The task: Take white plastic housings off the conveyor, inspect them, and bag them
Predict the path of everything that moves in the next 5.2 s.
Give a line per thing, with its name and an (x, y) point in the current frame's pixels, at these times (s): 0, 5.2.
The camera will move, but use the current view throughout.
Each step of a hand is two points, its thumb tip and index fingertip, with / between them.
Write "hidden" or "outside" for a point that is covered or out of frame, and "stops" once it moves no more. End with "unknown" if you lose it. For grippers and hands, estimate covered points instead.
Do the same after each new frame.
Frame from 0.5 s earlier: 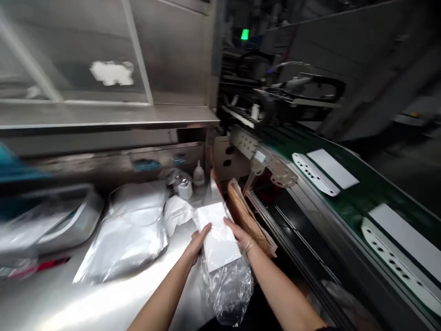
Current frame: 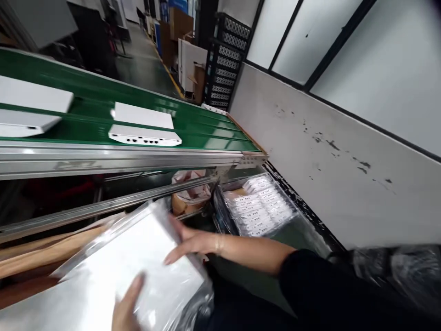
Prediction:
left hand: (137, 278)/(141, 269) outside

